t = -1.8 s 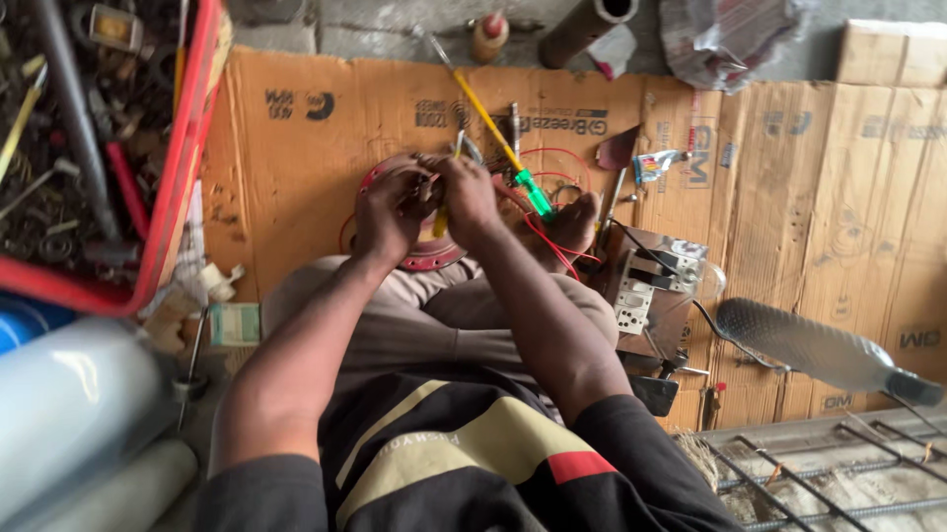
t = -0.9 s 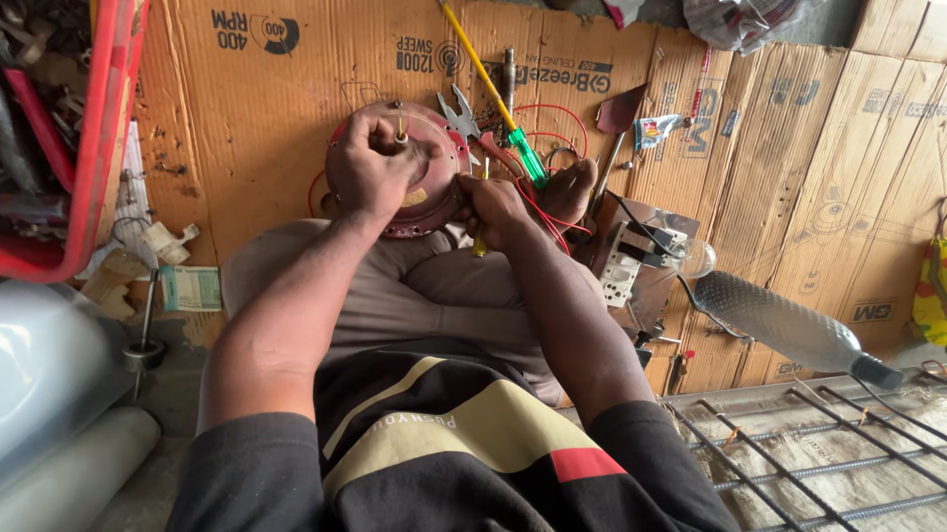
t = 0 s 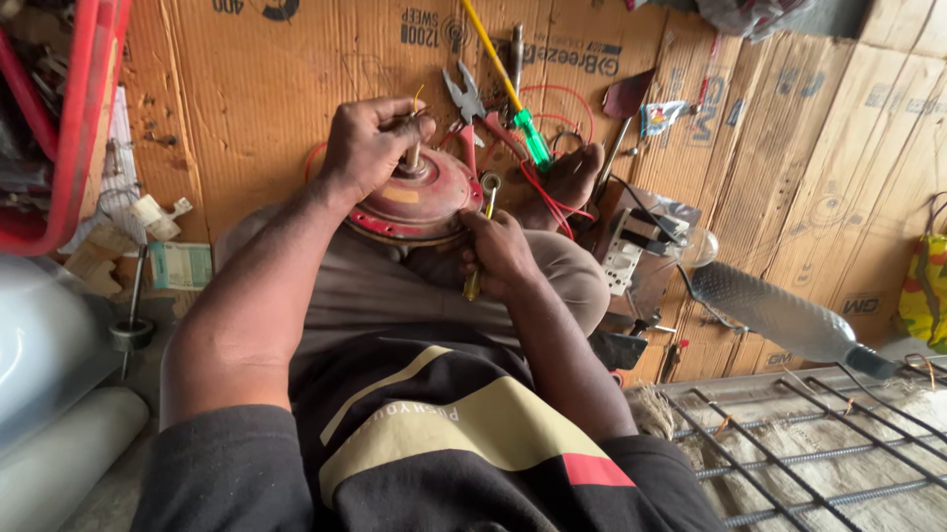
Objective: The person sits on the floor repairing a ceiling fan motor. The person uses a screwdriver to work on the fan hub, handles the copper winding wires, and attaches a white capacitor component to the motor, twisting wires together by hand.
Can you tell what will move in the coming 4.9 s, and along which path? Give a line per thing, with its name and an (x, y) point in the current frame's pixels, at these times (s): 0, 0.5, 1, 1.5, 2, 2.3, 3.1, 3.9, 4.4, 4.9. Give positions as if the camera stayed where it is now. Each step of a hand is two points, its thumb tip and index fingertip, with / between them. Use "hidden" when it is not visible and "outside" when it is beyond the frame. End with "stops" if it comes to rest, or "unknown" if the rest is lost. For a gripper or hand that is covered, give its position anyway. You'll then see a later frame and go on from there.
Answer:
small yellow screwdriver: (479, 248) (504, 256) (503, 212) (454, 189) (437, 182) (438, 181) (442, 163) (459, 173) stops
left hand: (436, 119)/(433, 110) (432, 124)/(433, 108) (439, 122)/(423, 118) (437, 116)/(438, 107) (440, 119)/(435, 109) (440, 119)/(428, 117) (433, 131)/(422, 122) (435, 131)/(419, 131) (437, 135)/(420, 130) (443, 128)/(438, 106)
right hand: (464, 208)/(457, 221) (491, 228)/(490, 221) (507, 226)/(507, 206) (464, 200)/(463, 182) (455, 183)/(448, 179) (455, 178)/(442, 182) (453, 173)/(447, 161) (457, 182)/(452, 163) (464, 181)/(459, 163) (452, 168)/(450, 155)

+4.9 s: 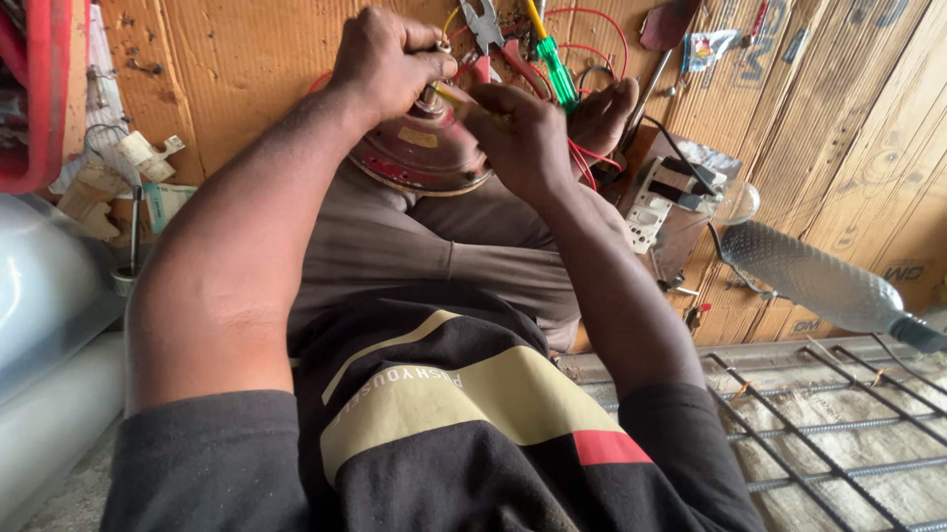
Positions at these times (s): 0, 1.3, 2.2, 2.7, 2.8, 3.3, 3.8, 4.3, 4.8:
small yellow screwdriver: (473, 105) (424, 171) (465, 115) (452, 112) (450, 115) (454, 119) (475, 111) (469, 107) (471, 120)
left hand: (456, 58)/(452, 31) (436, 54)/(436, 39) (461, 48)/(446, 27) (462, 51)/(448, 36) (462, 51)/(447, 38) (468, 52)/(443, 42) (463, 63)/(447, 38) (458, 62)/(441, 56) (453, 60)/(453, 43)
right hand: (466, 105)/(464, 91) (452, 187)/(434, 158) (476, 118)/(471, 103) (462, 112)/(453, 108) (460, 112)/(449, 112) (467, 101)/(457, 102) (466, 105)/(468, 86) (472, 122)/(467, 92) (453, 112)/(456, 93)

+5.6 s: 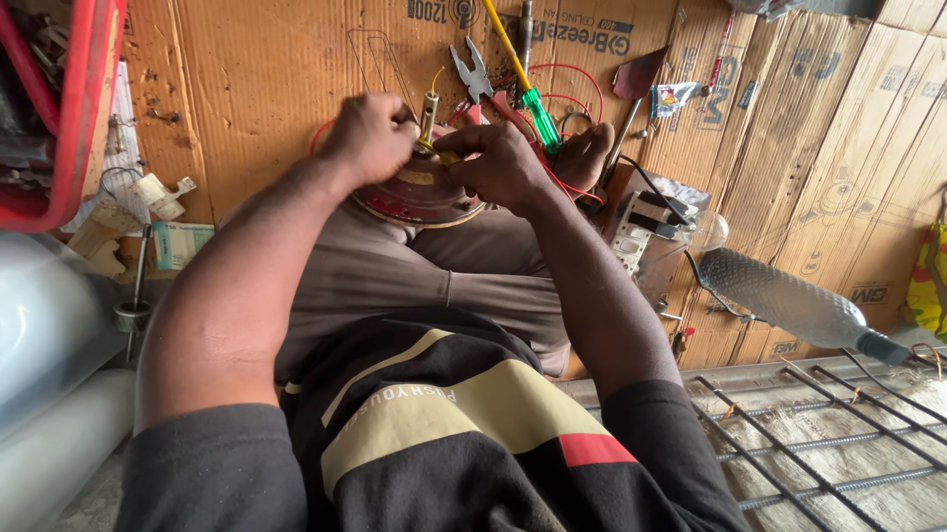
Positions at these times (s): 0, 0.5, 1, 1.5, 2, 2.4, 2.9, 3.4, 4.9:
red ceiling fan motor: (419, 177) (417, 173) (424, 169) (420, 172) (418, 174) (414, 176) (412, 180) (413, 180) (380, 175)
small yellow screwdriver: (445, 157) (436, 161) (484, 164) (465, 162) (447, 158) (454, 155) (442, 155) (460, 161) (421, 153)
left hand: (426, 117)/(420, 113) (434, 122)/(427, 117) (446, 105)/(442, 91) (457, 104)/(441, 89) (458, 107)/(430, 93) (444, 107)/(429, 95) (451, 103)/(424, 99) (446, 105)/(427, 99) (404, 114)/(406, 99)
right hand: (436, 175)/(426, 145) (428, 183)/(408, 151) (504, 191)/(493, 176) (470, 177)/(466, 161) (441, 164)/(444, 149) (450, 161)/(454, 142) (454, 153)/(438, 157) (454, 163)/(451, 139) (420, 164)/(417, 135)

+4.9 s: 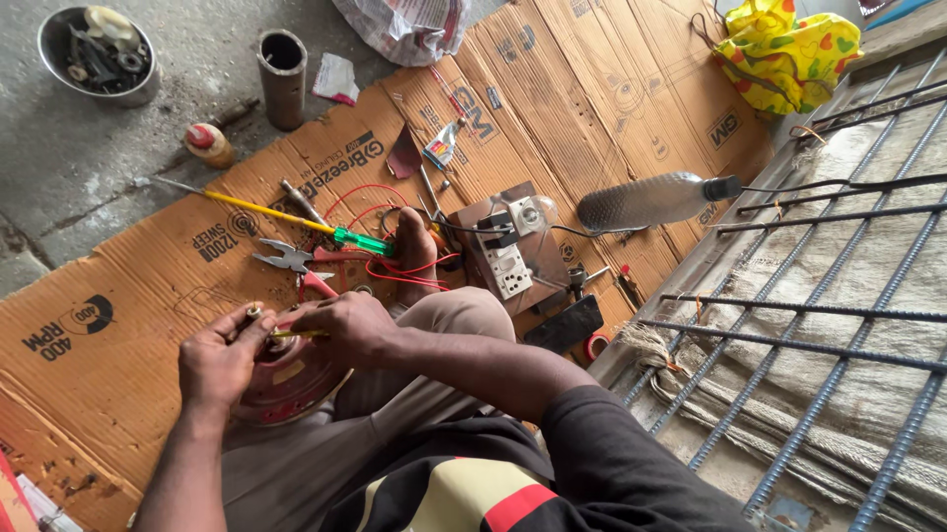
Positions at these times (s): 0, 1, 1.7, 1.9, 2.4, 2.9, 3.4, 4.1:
red ceiling fan motor: (289, 372) (294, 365) (291, 360) (293, 357) (312, 352) (296, 352) (300, 336) (310, 341)
small yellow screwdriver: (300, 334) hidden hidden (267, 305) (261, 278) (280, 274) (269, 240) (289, 253)
white capacitor with plastic holder: outside outside outside outside outside outside outside (149, 502)
left hand: (268, 317)/(264, 303) (262, 326)/(263, 315) (239, 345)/(240, 331) (250, 317)/(240, 312) (281, 327)/(281, 314) (278, 420)/(279, 421) (198, 479)/(191, 474) (151, 495)/(136, 477)
right hand: (306, 342)/(286, 325) (290, 353)/(273, 346) (294, 374)/(278, 372) (297, 336)/(296, 333) (235, 309)/(231, 295) (250, 308)/(243, 299) (252, 292)/(269, 268) (271, 300)/(281, 278)

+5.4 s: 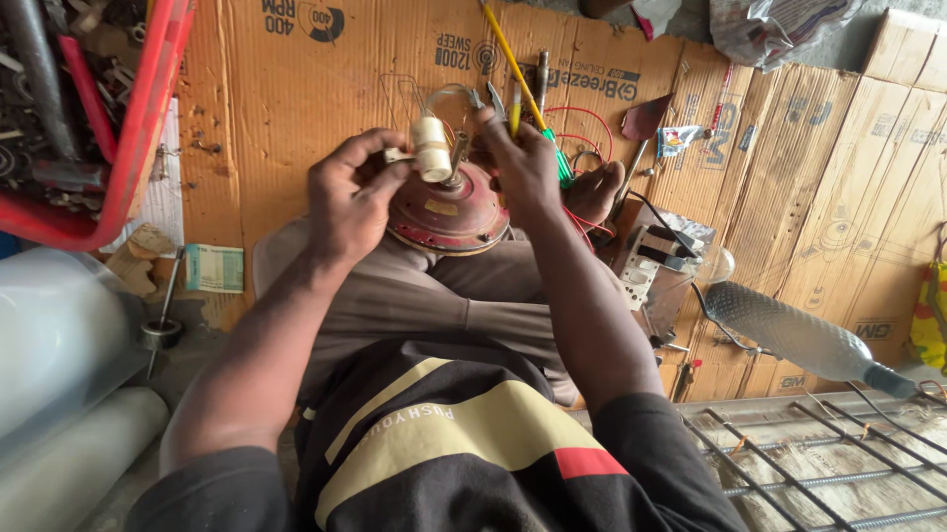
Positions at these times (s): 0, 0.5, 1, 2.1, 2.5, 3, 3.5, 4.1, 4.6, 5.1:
small yellow screwdriver: (515, 121) (509, 185) (500, 182) (509, 181) (528, 162) (506, 211) (494, 200) (488, 200) (496, 193) (485, 196)
white capacitor with plastic holder: (431, 149) (464, 174) (462, 181) (472, 174) (472, 161) stops
left hand: (409, 161)/(406, 137) (447, 167)/(455, 141) (448, 171)/(458, 141) (464, 167)/(459, 138) (473, 170)/(457, 151) (463, 178)/(449, 153) (463, 173)/(449, 152) stops
right hand: (468, 115)/(466, 128) (480, 155)/(468, 160) (459, 169)/(465, 167) (477, 147)/(476, 147) (520, 157)/(518, 135) (502, 219)/(511, 200) (497, 203)/(500, 196) (489, 195)/(486, 201) (486, 192)/(494, 180) (488, 178)/(487, 188)

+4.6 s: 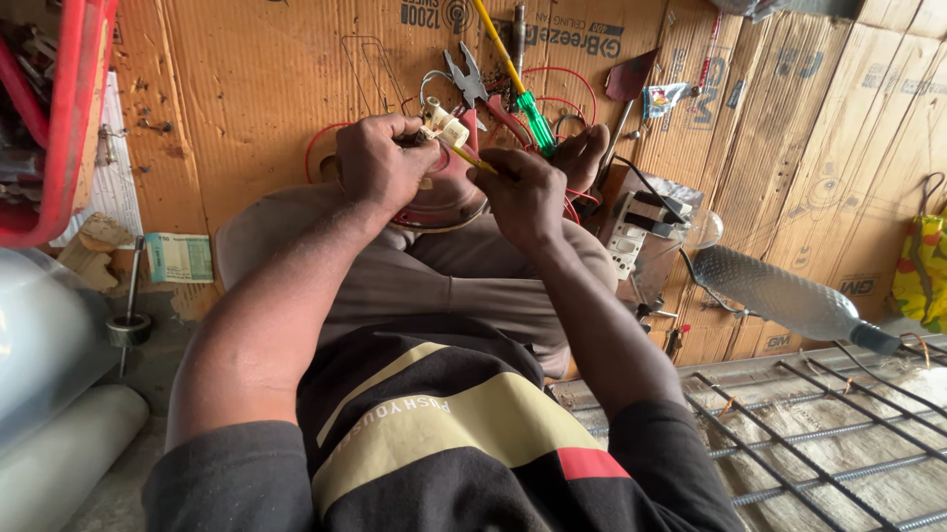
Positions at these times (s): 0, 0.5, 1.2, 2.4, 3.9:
small yellow screwdriver: (475, 161) (463, 166) (461, 157) (471, 177) (447, 172)
left hand: (437, 141)/(422, 120) (439, 138)/(421, 115) (436, 137)/(422, 123) (428, 151)/(407, 134) (423, 153)/(405, 142)
right hand: (463, 161)/(472, 147) (465, 146)/(465, 157) (461, 146)/(465, 153) (465, 189)/(474, 168) (455, 171)/(456, 186)

